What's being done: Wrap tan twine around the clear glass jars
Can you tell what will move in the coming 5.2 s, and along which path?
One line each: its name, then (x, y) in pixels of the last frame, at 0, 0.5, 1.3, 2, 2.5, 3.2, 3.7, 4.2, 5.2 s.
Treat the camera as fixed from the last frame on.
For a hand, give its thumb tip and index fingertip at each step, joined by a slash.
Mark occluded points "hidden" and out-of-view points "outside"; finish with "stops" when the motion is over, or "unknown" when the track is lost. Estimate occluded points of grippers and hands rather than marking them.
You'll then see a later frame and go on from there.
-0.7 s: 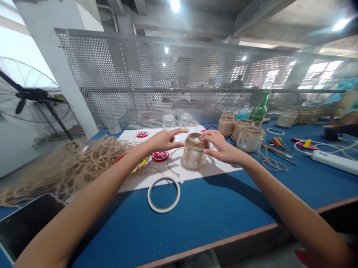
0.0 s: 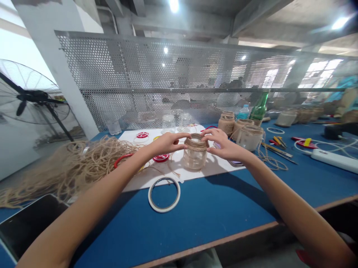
tan twine strand: (171, 161) (173, 165) (172, 160) (171, 160) (171, 160) (178, 172) (172, 162) (172, 161) (175, 169)
left hand: (186, 147)/(190, 138) (195, 151)/(196, 145) (185, 148)/(187, 129) (186, 148)/(192, 136) (186, 147)/(192, 136) (200, 151)/(195, 142) (190, 149)/(192, 135) (186, 146)/(190, 137) (196, 151)/(197, 141)
right hand: (205, 149)/(201, 145) (198, 153)/(198, 146) (203, 152)/(200, 148) (207, 151)/(203, 147) (208, 151)/(202, 146) (200, 151)/(199, 143) stops

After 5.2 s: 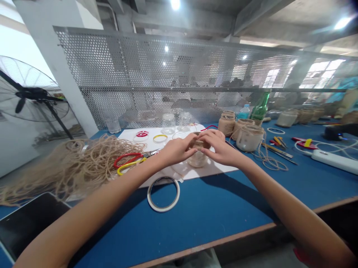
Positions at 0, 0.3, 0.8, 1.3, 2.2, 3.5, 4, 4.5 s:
clear glass jar with twine-wrapped neck: (197, 152) (196, 151) (197, 150) (197, 150) (197, 150) (217, 135) (217, 133) (199, 149)
scissors with red and yellow handles: (133, 162) (133, 162) (133, 162) (133, 162) (144, 164) hidden hidden (106, 160)
tan twine strand: (175, 168) (173, 162) (179, 160) (179, 161) (179, 150) (182, 150) (182, 149) (179, 153)
left hand: (196, 151)/(197, 140) (188, 150)/(192, 137) (183, 147)/(188, 134) (186, 147)/(191, 135) (163, 154)/(160, 153) unknown
right hand: (201, 149)/(196, 142) (202, 150)/(200, 146) (206, 149)/(202, 145) (207, 147)/(201, 142) (201, 148)/(198, 143) (218, 135)/(215, 131) (217, 134)/(215, 128) (202, 147)/(201, 142)

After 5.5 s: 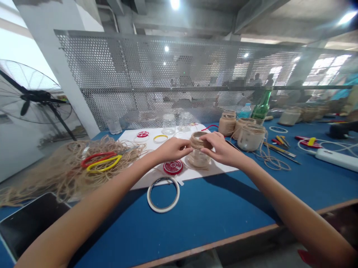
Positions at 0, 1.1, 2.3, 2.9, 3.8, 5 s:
left hand: (192, 150)/(188, 153) (194, 151)/(194, 133) (190, 149)/(194, 134) (188, 148)/(193, 136) (194, 150)/(196, 142) (198, 152)/(197, 143)

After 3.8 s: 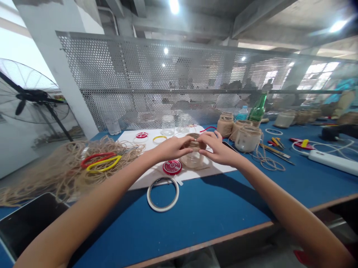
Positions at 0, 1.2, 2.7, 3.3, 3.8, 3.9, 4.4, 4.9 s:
left hand: (193, 151)/(195, 143) (197, 152)/(196, 144) (198, 154)/(196, 145) (184, 150)/(191, 136) (187, 149)/(192, 140) (188, 149)/(192, 141) (190, 150)/(194, 141) (185, 151)/(191, 138)
right hand: (199, 151)/(198, 147) (199, 152)/(201, 150) (200, 152)/(199, 148) (204, 152)/(200, 147) (205, 151)/(202, 146) (207, 150)/(204, 146) (198, 152)/(196, 147) (202, 151)/(199, 146)

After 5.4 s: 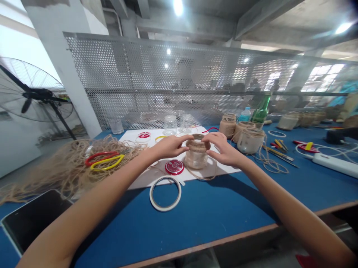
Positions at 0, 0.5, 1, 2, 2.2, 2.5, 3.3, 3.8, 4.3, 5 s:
left hand: (189, 149)/(193, 139) (199, 153)/(195, 143) (189, 152)/(193, 138) (199, 153)/(193, 144) (196, 153)/(196, 142) (188, 151)/(196, 136) (183, 146)/(188, 133) (188, 148)/(192, 138) (197, 152)/(196, 141) (182, 149)/(186, 135)
right hand: (207, 151)/(201, 145) (200, 151)/(199, 145) (202, 151)/(200, 147) (200, 154)/(198, 146) (200, 152)/(200, 146) (201, 152)/(200, 147) (201, 153)/(198, 144) (205, 151)/(200, 143) (200, 150)/(198, 145) (202, 152)/(200, 146)

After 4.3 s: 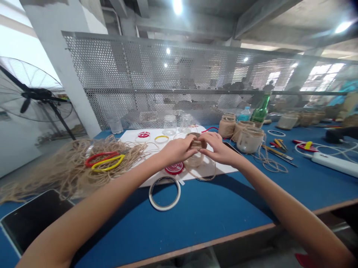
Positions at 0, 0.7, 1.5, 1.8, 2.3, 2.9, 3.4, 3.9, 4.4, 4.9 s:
clear glass jar with twine-wrapped neck: (195, 150) (194, 150) (194, 149) (194, 149) (193, 150) (194, 150) (194, 147) (202, 135) (203, 127) (238, 82)
scissors with red and yellow handles: (108, 160) (108, 160) (108, 160) (108, 160) (108, 160) (108, 160) (108, 160) (108, 160) (116, 165) (105, 154)
tan twine strand: (185, 165) (183, 161) (183, 144) (184, 143) (183, 155) (184, 161) (181, 157) (176, 148) (169, 147) (196, 129)
left hand: (196, 151)/(196, 140) (181, 148)/(186, 135) (180, 143)/(177, 141) (182, 143)/(176, 145) (182, 145)/(188, 135) (192, 150)/(190, 143) (191, 145)/(191, 133) (158, 142)/(151, 144) (119, 165)/(115, 161) (110, 156)/(101, 150)
right hand: (199, 150)/(198, 145) (202, 152)/(199, 145) (199, 150)/(199, 145) (200, 150)/(200, 146) (200, 151)/(197, 145) (198, 151)/(195, 143) (199, 150)/(199, 147) (207, 143)/(206, 137) (207, 135)/(205, 130) (234, 90)/(242, 78)

